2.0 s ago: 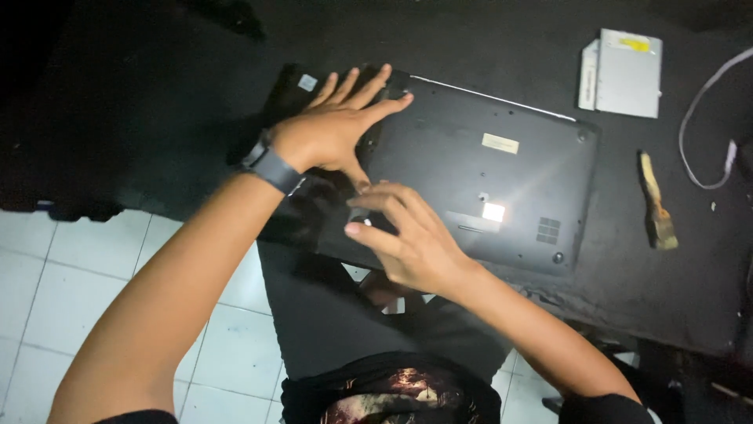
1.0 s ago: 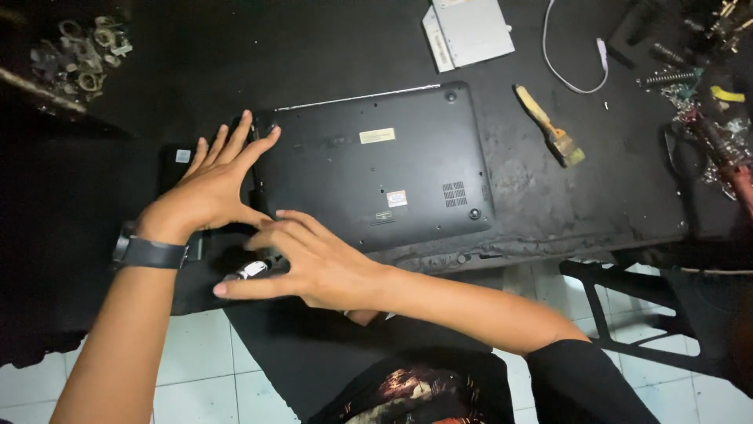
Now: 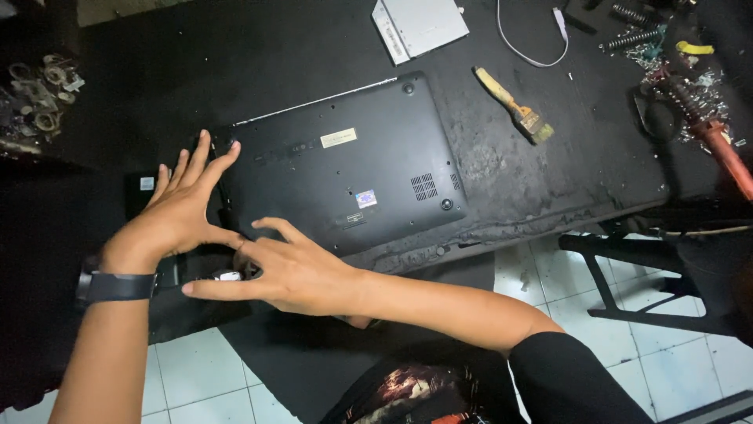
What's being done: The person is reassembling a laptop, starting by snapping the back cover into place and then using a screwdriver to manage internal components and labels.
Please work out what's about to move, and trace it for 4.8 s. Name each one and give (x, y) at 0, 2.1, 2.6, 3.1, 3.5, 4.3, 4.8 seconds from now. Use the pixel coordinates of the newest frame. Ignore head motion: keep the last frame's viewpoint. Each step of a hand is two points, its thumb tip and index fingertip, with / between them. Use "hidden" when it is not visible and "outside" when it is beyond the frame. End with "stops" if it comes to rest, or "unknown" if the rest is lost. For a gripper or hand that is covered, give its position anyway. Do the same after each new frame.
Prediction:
black and white screwdriver: (231, 276) (458, 163) stops
left hand: (236, 242)/(238, 144) (642, 351)/(655, 352) (334, 365)/(346, 335) (229, 404)/(225, 396) (167, 324)/(161, 322) (280, 157)/(239, 125) (280, 157)/(237, 125)
right hand: (266, 257)/(192, 287) (542, 216)/(542, 204) (452, 196)/(443, 157) (288, 204)/(275, 145) (288, 202)/(277, 144) (295, 184)/(284, 142) (290, 190)/(287, 130)

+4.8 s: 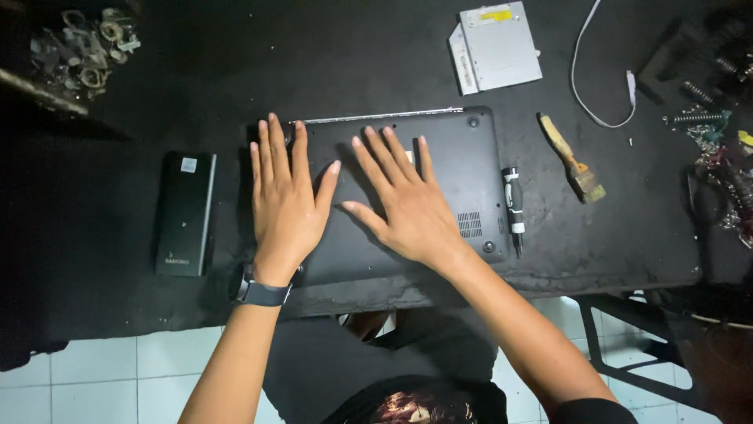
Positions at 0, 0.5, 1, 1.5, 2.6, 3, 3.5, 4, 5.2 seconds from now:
black and white screwdriver: (514, 207) (514, 207) (514, 207) (514, 207) (514, 207) (514, 207) (514, 207) (514, 207) (540, 207)
silver optical drive: (495, 49) (495, 49) (495, 49) (495, 49) (498, 49) (497, 43) (447, 38) (392, 205) (385, 194)
left hand: (338, 169)/(301, 127) (337, 169)/(302, 128) (336, 167)/(291, 126) (348, 178)/(338, 151) (352, 184)/(352, 168) (348, 184)/(350, 167) (345, 187)/(347, 168) (319, 170)/(332, 153) (389, 231)/(347, 163)
right hand: (345, 206)/(353, 145) (353, 200)/(353, 146) (352, 203)/(350, 157) (404, 193)/(409, 166) (507, 43)/(540, 3) (467, 82)/(529, 14) (493, 44)/(463, 15) (406, 179)/(400, 129) (537, 222)/(532, 190)

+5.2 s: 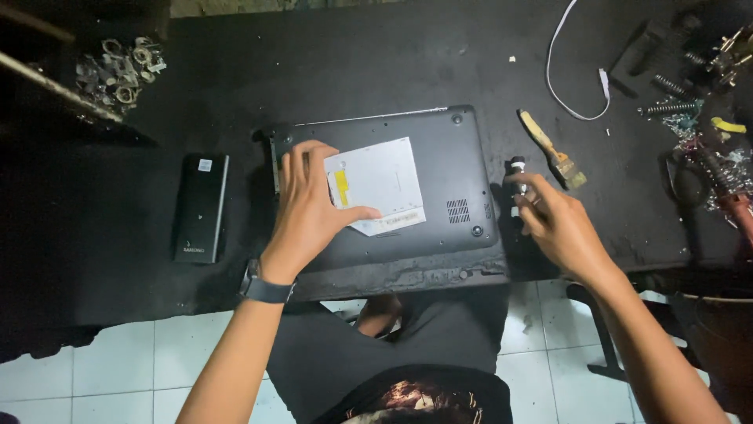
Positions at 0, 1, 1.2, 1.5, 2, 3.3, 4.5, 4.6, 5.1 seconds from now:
black and white screwdriver: (520, 192) (530, 207) (527, 205) (497, 203) (480, 178) (457, 183) (418, 182) (427, 175) (428, 179)
silver optical drive: (376, 185) (371, 177) (378, 194) (376, 203) (374, 196) (360, 168) (358, 176) stops
left hand: (379, 215)/(339, 154) (367, 199)/(333, 154) (341, 218)/(363, 212) (367, 257)/(372, 239) (415, 242)/(418, 197) (402, 200)/(404, 168) (401, 206)/(400, 173) stops
right hand: (518, 206)/(512, 178) (533, 213)/(543, 167) (528, 216)/(545, 168) (497, 216)/(528, 168) (461, 184)/(526, 155) (445, 184)/(500, 169) (411, 200)/(427, 168) (416, 197)/(451, 159) (419, 203)/(449, 161)

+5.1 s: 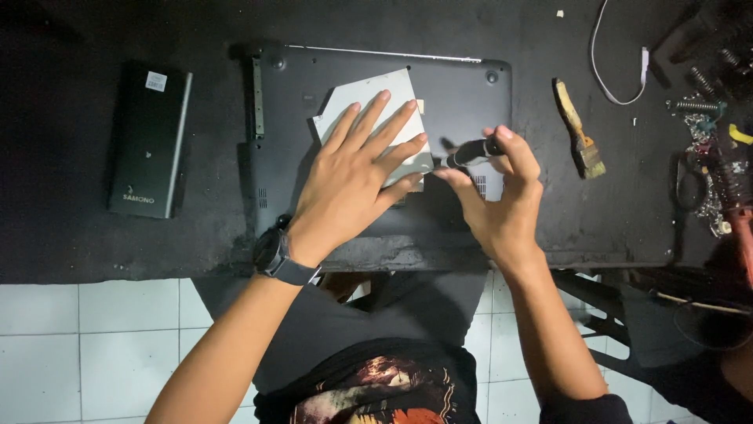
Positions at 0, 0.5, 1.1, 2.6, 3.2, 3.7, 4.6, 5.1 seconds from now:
black and white screwdriver: (468, 154) (470, 147) (478, 154) (520, 146) (490, 135) (479, 139) stops
left hand: (423, 180)/(426, 137) (423, 181)/(430, 133) (424, 179)/(425, 140) (426, 180)/(428, 144) (399, 158)/(400, 155) (220, 37)/(222, 32) (343, 14)/(344, 14) (352, 57)/(370, 58)
right hand: (442, 179)/(505, 137) (447, 168)/(511, 124) (458, 172)/(508, 137) (489, 152)/(583, 120) (465, 145)/(539, 113) (451, 150)/(526, 117) (446, 160)/(528, 118) (449, 158)/(531, 120)

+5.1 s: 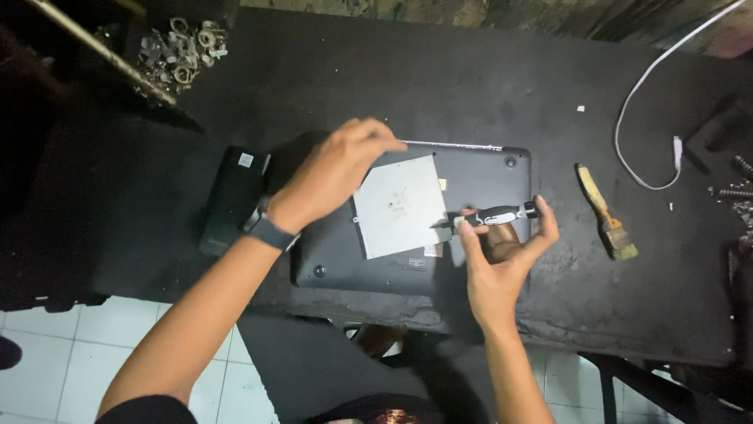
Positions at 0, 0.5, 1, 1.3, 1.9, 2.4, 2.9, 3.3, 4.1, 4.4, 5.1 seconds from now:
black and white screwdriver: (491, 217) (507, 219) (489, 227) (462, 226) (459, 227) (457, 230) (423, 256) (429, 252) (428, 251) (432, 250) (435, 246)
silver optical drive: (400, 207) (419, 208) stops
left hand: (382, 148)/(397, 148) (397, 223)/(392, 204) (390, 227)/(402, 199) (394, 231)/(401, 201) (394, 231)/(400, 202) (393, 232)/(400, 203) (399, 246)/(398, 206) stops
right hand: (464, 229)/(537, 202) (480, 224)/(563, 207) (462, 233)/(533, 203) (438, 235)/(504, 195) (439, 236)/(502, 197) (431, 240)/(494, 201) (411, 264)/(421, 245) (420, 255)/(444, 228) (410, 261)/(438, 228) (417, 260)/(454, 234) (412, 259)/(459, 229)

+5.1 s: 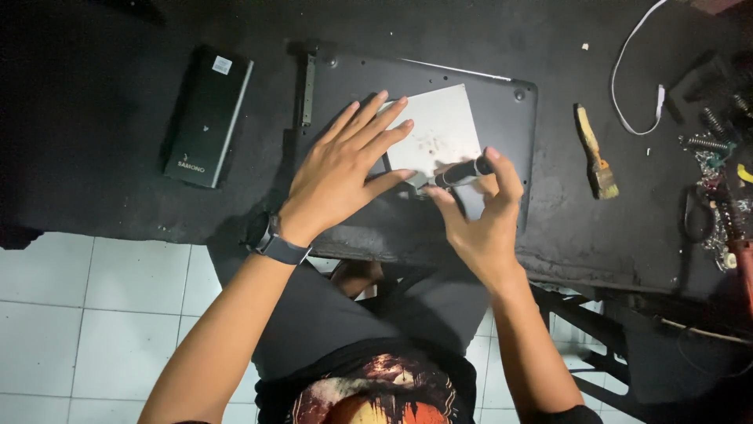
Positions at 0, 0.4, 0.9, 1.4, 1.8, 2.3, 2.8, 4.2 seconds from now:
black and white screwdriver: (458, 174) (453, 178) (453, 177) (459, 177) (488, 158) (477, 132) (531, 130) (544, 136)
left hand: (416, 177)/(414, 132) (414, 178)/(416, 130) (417, 179)/(415, 131) (417, 179)/(415, 132) (414, 178)/(414, 131) (413, 173)/(412, 150) (404, 117)/(403, 114) (434, 159)/(425, 98)
right hand: (426, 191)/(494, 152) (423, 196)/(481, 151) (421, 197)/(483, 148) (425, 192)/(486, 156) (455, 172)/(539, 128) (448, 143)/(530, 107) (504, 138)/(589, 112) (520, 137)/(604, 129)

